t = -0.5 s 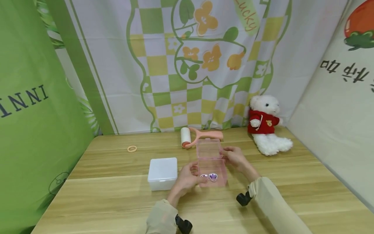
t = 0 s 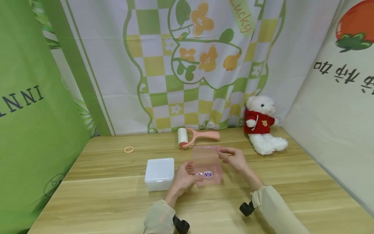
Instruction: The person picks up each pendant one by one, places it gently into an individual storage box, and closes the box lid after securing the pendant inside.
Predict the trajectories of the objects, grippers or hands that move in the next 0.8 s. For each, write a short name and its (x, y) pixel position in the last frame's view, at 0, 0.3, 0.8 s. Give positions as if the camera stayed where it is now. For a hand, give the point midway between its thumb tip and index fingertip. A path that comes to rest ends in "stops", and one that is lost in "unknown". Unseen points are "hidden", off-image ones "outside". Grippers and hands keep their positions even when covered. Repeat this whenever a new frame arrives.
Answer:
left hand: (201, 168) (196, 160) (201, 166)
right hand: (221, 151) (224, 156) (222, 166)

